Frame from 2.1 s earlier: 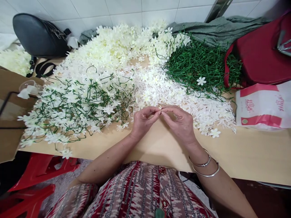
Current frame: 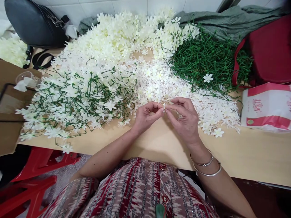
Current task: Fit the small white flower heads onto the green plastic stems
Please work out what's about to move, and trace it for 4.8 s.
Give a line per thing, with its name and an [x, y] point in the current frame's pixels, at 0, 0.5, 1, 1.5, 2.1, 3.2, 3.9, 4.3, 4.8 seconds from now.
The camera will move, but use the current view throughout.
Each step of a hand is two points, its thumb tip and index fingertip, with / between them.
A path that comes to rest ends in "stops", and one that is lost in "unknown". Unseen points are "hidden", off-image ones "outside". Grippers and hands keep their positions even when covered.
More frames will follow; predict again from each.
small white flower head: [164, 107] [164, 106] [164, 105] [164, 107] [164, 105] [180, 101] [159, 126] stops
small white flower head: hidden hidden hidden hidden hidden hidden hidden [174, 105] [166, 108]
left hand: [165, 110]/[163, 111] [164, 112]/[164, 111] [164, 112]/[163, 112] [163, 112]/[164, 112] [164, 112]/[162, 112] [163, 107]/[156, 109] [152, 100]/[150, 105] [157, 109]/[158, 109] [165, 112]/[167, 107]
right hand: [167, 110]/[164, 108] [166, 110]/[163, 111] [166, 111]/[163, 111] [166, 110]/[164, 112] [166, 110]/[164, 112] [182, 102]/[182, 102] [166, 115]/[169, 117] [174, 105]/[173, 106] [169, 110]/[170, 108]

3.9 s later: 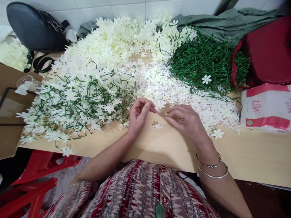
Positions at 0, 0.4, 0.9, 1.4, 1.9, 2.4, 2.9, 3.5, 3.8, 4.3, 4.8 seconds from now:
small white flower head: hidden [174, 107] [165, 110] stops
left hand: [151, 103]/[150, 107] [157, 111]/[157, 111] [164, 114]/[166, 109] [164, 112]/[161, 112] [164, 112]/[161, 113] [164, 113]/[163, 113] [164, 115]/[165, 114] [163, 115]/[163, 116] stops
right hand: [165, 117]/[168, 119] [174, 107]/[173, 107] [168, 112]/[169, 110] [164, 113]/[164, 109] [167, 112]/[166, 110] [165, 113]/[164, 112] [167, 112]/[165, 115] [165, 113]/[164, 116] [164, 114]/[164, 116] stops

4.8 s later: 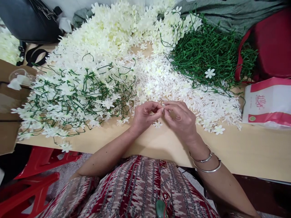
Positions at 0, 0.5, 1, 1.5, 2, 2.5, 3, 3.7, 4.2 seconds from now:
small white flower head: [164, 106] [164, 107] [165, 107] [163, 107] [165, 108] [164, 108] [164, 107] [159, 102] [160, 100]
left hand: [163, 110]/[162, 112] [163, 111]/[163, 110] [162, 111]/[163, 110] [161, 112]/[161, 112] [164, 111]/[163, 110] [165, 110]/[160, 111] [164, 107]/[162, 108] [156, 101]/[150, 102] [156, 100]/[151, 95]
right hand: [164, 110]/[162, 111] [165, 110]/[163, 110] [165, 110]/[164, 110] [163, 110]/[163, 111] [165, 109]/[165, 111] [164, 108]/[164, 109] [166, 107]/[166, 108] [192, 100]/[188, 97] [168, 106]/[167, 109]

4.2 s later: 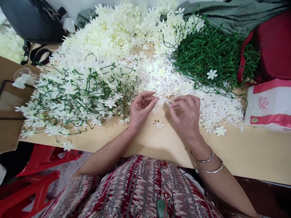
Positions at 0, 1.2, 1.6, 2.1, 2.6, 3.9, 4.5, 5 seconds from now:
small white flower head: [161, 101] [166, 104] [166, 104] [166, 105] [168, 105] [170, 106] [168, 109] [175, 105]
left hand: [158, 100]/[153, 95] [164, 105]/[159, 99] [165, 105]/[160, 100] [164, 105]/[160, 99] [166, 107]/[162, 101] [156, 101]/[156, 99] [162, 108]/[164, 105] [160, 105]/[162, 103]
right hand: [170, 106]/[169, 109] [168, 109]/[170, 112] [168, 109]/[171, 112] [167, 110]/[170, 114] [167, 108]/[171, 113] [173, 107]/[173, 108] [168, 109]/[170, 109] [174, 104]/[178, 105]

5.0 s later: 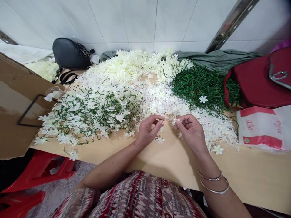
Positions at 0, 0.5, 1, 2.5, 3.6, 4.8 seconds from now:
small white flower head: [175, 122] [183, 118] [185, 116] [174, 124] [170, 125] [169, 124]
left hand: [163, 121]/[164, 120] [171, 109]/[172, 105] [177, 87]/[178, 89] [169, 125]/[169, 125] [168, 125]/[165, 127] [168, 125]/[167, 129]
right hand: [174, 121]/[178, 122] [183, 117]/[185, 118] [184, 115]/[186, 117] [173, 124]/[174, 124] [168, 124]/[170, 126] [167, 124]/[171, 126]

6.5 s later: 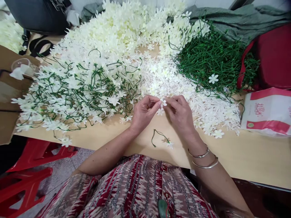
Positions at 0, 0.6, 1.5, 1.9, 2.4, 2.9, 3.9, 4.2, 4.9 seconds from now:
small white flower head: [163, 103] [154, 99] [166, 103] [166, 101] [167, 103] [166, 104] [169, 104] [170, 105] [168, 102]
left hand: [162, 103]/[159, 103] [155, 96]/[150, 95] [164, 106]/[166, 101] [160, 103]/[161, 98] [165, 106]/[167, 101] [168, 105]/[164, 104] [168, 106]/[169, 104] [168, 106]/[169, 104] [167, 103]/[165, 102]
right hand: [167, 105]/[163, 102] [160, 108]/[156, 105] [166, 107]/[169, 108] [169, 106]/[171, 103] [168, 107]/[170, 105] [170, 106]/[169, 104] [168, 106]/[171, 112] stops

